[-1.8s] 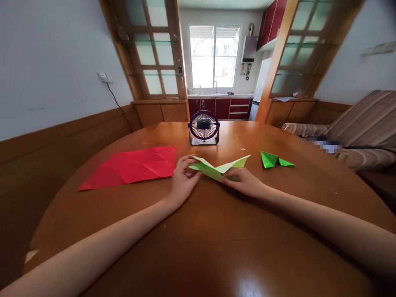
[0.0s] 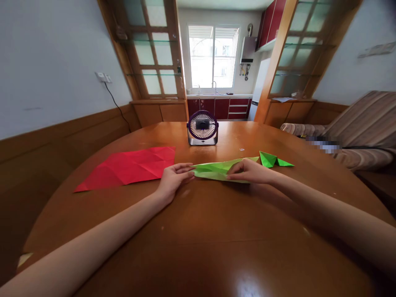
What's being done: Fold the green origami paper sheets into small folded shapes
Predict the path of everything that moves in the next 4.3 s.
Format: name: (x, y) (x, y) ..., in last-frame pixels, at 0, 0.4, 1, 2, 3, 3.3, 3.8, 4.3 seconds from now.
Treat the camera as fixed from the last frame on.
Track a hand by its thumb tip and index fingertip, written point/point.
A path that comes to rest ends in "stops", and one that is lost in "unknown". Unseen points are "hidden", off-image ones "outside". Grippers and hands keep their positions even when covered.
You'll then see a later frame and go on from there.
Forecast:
light green origami paper sheet: (220, 171) (219, 171) (211, 171) (210, 174) (228, 180) (231, 184) (230, 186) (230, 189)
left hand: (196, 172)/(193, 165) (200, 172)/(198, 171) (191, 167)/(186, 166) (206, 172)/(204, 171) (211, 179)/(210, 174) (212, 179)/(215, 174) stops
right hand: (227, 178)/(235, 185) (222, 183)/(224, 186) (228, 177)/(215, 173) (218, 180)/(210, 178) (221, 166)/(220, 150) (223, 165)/(219, 152) (224, 165)/(220, 160) (226, 167)/(225, 169)

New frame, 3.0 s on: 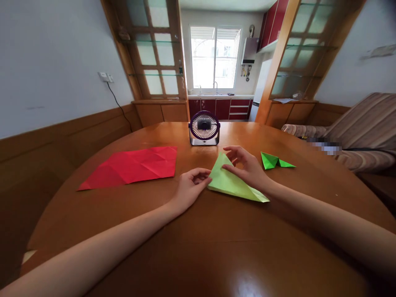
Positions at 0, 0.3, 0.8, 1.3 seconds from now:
light green origami paper sheet: (230, 181) (233, 184) (232, 186) (232, 189)
right hand: (223, 166)/(222, 150) (225, 165)/(221, 152) (226, 165)/(222, 160) (229, 167)/(227, 170)

